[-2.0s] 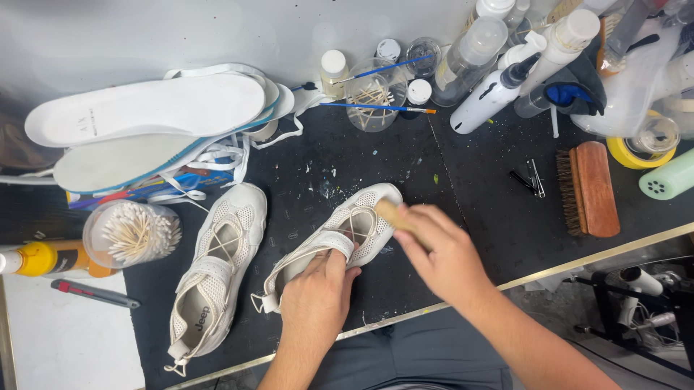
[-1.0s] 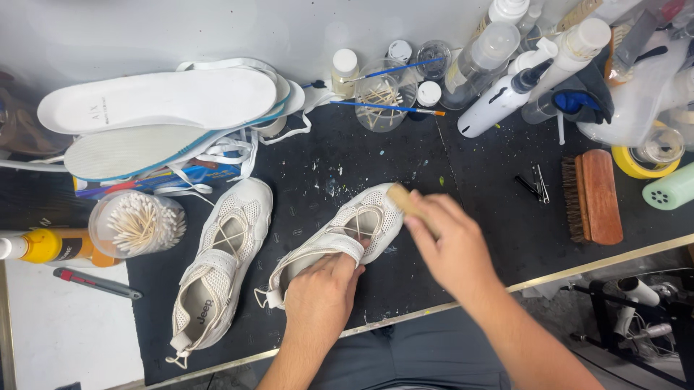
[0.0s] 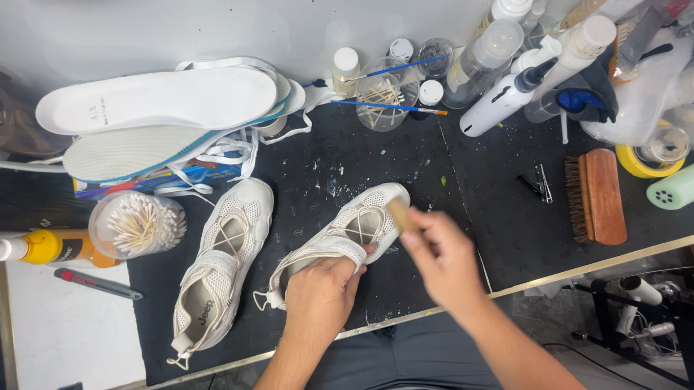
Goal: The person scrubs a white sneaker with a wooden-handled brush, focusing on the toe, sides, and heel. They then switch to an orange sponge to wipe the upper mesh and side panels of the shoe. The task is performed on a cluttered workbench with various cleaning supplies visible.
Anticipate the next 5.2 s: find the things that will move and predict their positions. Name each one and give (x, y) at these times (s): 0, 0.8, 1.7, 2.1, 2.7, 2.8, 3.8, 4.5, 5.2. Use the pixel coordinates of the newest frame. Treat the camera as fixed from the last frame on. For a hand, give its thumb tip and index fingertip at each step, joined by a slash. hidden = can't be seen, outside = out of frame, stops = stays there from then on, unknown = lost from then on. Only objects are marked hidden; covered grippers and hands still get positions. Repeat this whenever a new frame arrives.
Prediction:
white mesh sneaker: (339, 241) (345, 247) (344, 246) (343, 243) (347, 246) (346, 242) (350, 234) (349, 234) (363, 253)
long wooden-handled brush: (410, 225) (438, 187) (428, 209) (434, 203) (427, 215) (411, 223) (414, 206) (447, 181) (457, 215)
left hand: (362, 270)/(371, 249) (374, 277)/(387, 233) (378, 269)/(389, 223) (377, 262)/(389, 221) (381, 263)/(395, 221) (390, 260)/(396, 220) (400, 286)/(392, 275) (400, 284)/(403, 264) (409, 307)/(415, 299)
right hand: (409, 230)/(412, 212) (433, 196)/(442, 174) (420, 217)/(429, 190) (425, 215)/(429, 185) (421, 225)/(427, 195) (410, 234)/(415, 203) (414, 215)/(418, 185) (436, 190)/(443, 164) (452, 197)/(438, 170)

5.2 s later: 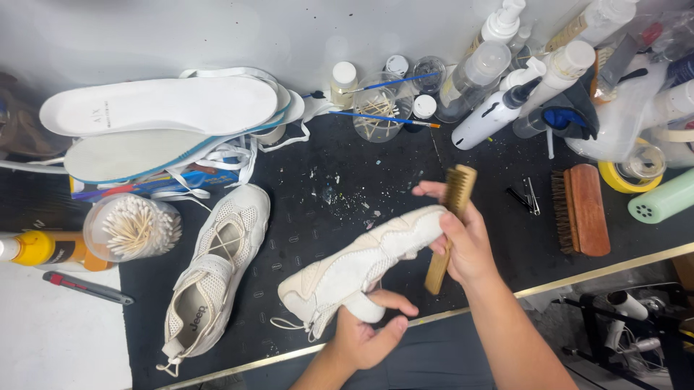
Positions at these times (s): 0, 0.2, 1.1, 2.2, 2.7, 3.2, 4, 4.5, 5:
white mesh sneaker: (358, 265) (355, 262) (359, 226) (342, 217) stops
long wooden-handled brush: (449, 230) (459, 239) (439, 204) (371, 245) (377, 234) (403, 220) (398, 247) (395, 232) (385, 251)
left hand: (402, 319)/(408, 311) (376, 333)/(384, 326) (396, 341)/(390, 298) (343, 274)/(319, 232) (345, 277)/(320, 233) (328, 267)/(318, 232) (320, 263)/(314, 231) (320, 263)/(314, 231) (311, 259)/(315, 228)
right hand: (444, 212)/(430, 186) (462, 240)/(435, 211) (429, 178)/(423, 158) (367, 253)/(361, 222) (373, 248)/(365, 216) (386, 236)/(377, 209) (377, 255)/(365, 227) (369, 247)/(359, 217) (363, 260)/(346, 232)

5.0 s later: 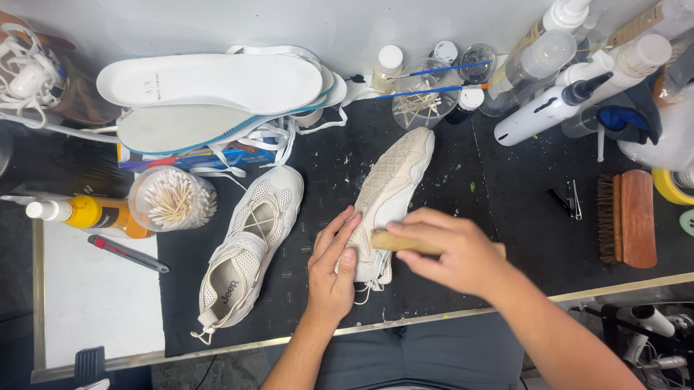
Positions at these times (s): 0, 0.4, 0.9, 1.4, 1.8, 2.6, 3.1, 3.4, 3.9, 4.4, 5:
white mesh sneaker: (387, 204) (384, 201) (387, 201) (384, 210) (402, 225) (375, 232) (369, 221) (373, 214) (376, 219) (378, 221) (388, 251)
long wooden-handled brush: (428, 245) (439, 222) (419, 233) (476, 254) (478, 256) (486, 244) (478, 220) (479, 182) (455, 222) (466, 197) (531, 223)
left hand: (353, 246)/(356, 215) (351, 243)/(354, 213) (353, 241)/(354, 213) (340, 252)/(346, 221) (417, 286)/(363, 227) (376, 256)/(353, 225) (441, 298)/(431, 237) (404, 232)/(398, 176) (409, 235)/(404, 184) (409, 237)/(405, 185) (398, 284)/(365, 219)
right hand: (404, 252)/(390, 221) (418, 236)/(406, 207) (403, 241)/(395, 210) (438, 245)/(455, 248) (435, 276)/(465, 274) (464, 247)/(480, 231) (448, 221)/(467, 206) (473, 189)/(469, 182) (449, 228)/(454, 201) (456, 208)/(462, 182) (492, 214)/(503, 188)

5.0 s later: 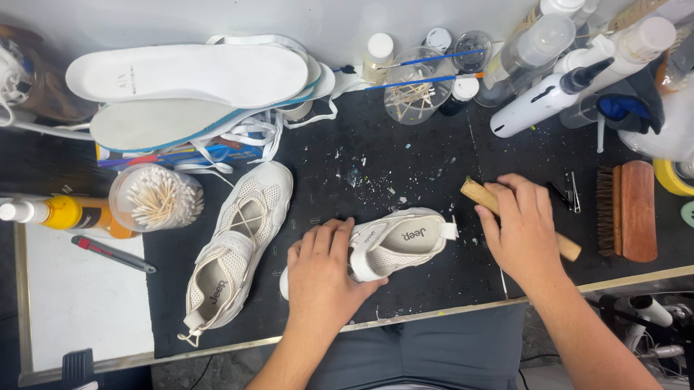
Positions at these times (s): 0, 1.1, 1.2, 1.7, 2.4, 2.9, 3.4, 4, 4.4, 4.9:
white mesh sneaker: (374, 249) (377, 233) (380, 234) (380, 229) (390, 204) (364, 231) (363, 227) (371, 247) (379, 218) (376, 212)
white mesh sneaker: (237, 245) (237, 245) (237, 245) (237, 245) (248, 243) (259, 246) stops
left hand: (385, 283)/(350, 217) (356, 242)/(353, 220) (341, 243)/(339, 223) (356, 308)/(324, 245) (231, 294)/(210, 272) (259, 291)/(242, 262) (359, 291)/(344, 267) (326, 295)/(316, 289) (368, 260)/(349, 252) (351, 241)/(329, 239)
right hand: (480, 210)/(490, 183) (412, 255)/(406, 251) (421, 250)/(409, 248) (408, 251)/(403, 243) (418, 259)/(436, 219) (390, 331)/(373, 286) (408, 224)/(415, 173) (423, 229)/(440, 154) (463, 218)/(478, 169) outside

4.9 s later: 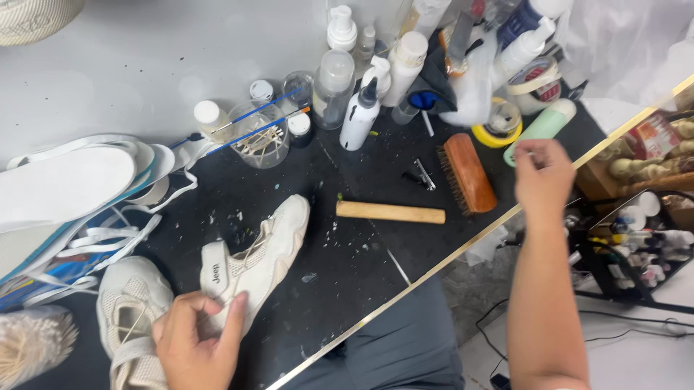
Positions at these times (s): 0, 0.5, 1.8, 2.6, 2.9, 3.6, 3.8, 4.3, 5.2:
white mesh sneaker: (255, 265) (252, 264) (253, 271) (249, 276) (251, 275) (250, 273) (249, 269) (238, 275) (237, 272)
orange block brush with white bristles: (450, 54) (450, 54) (337, 192) (296, 230) (296, 221) (295, 224) (297, 209) (273, 264) (270, 253)
left hand: (241, 305)/(214, 314) (239, 299)/(210, 305) (271, 307)/(212, 273) (271, 310)/(215, 271) (271, 310)/(215, 271) (269, 305)/(210, 267) (267, 307)/(209, 269) (268, 303)/(208, 266) (272, 297)/(211, 262)
right hand: (518, 152)/(520, 148) (467, 122)/(471, 115) (350, 200)/(337, 188) (309, 232)/(296, 231) (310, 225)/(294, 226) (310, 235)/(298, 238) (314, 218)/(301, 221) (293, 254)/(271, 258) (298, 243)/(271, 250)

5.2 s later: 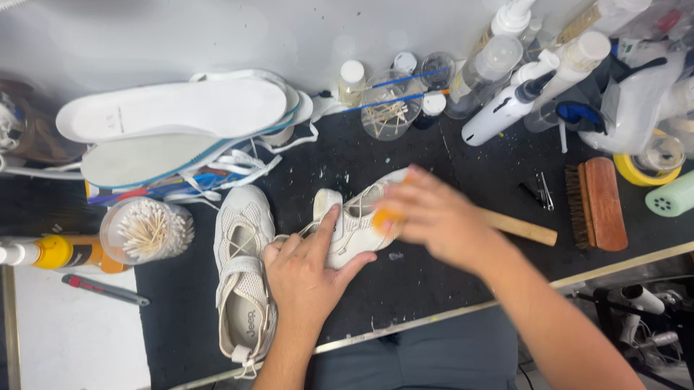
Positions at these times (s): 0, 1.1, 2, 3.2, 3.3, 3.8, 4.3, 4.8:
white mesh sneaker: (352, 225) (356, 234) (361, 237) (354, 238) (356, 240) (355, 239) (362, 236) (358, 234)
orange block brush with white bristles: (388, 219) (428, 257) (452, 247) (458, 206) (457, 207) (423, 199) (456, 183) (437, 195)
left hand: (375, 260)/(333, 208) (370, 283)/(311, 245) (374, 286)/(319, 254) (371, 277)/(318, 232) (373, 275)/(321, 232) (379, 275)/(330, 236) stops
right hand: (412, 218)/(387, 216) (414, 281)/(399, 242) (435, 264)/(435, 217) (436, 228)/(447, 198) (436, 230)/(444, 196) (404, 230)/(430, 171) (436, 220)/(465, 165) (421, 235)/(442, 182)

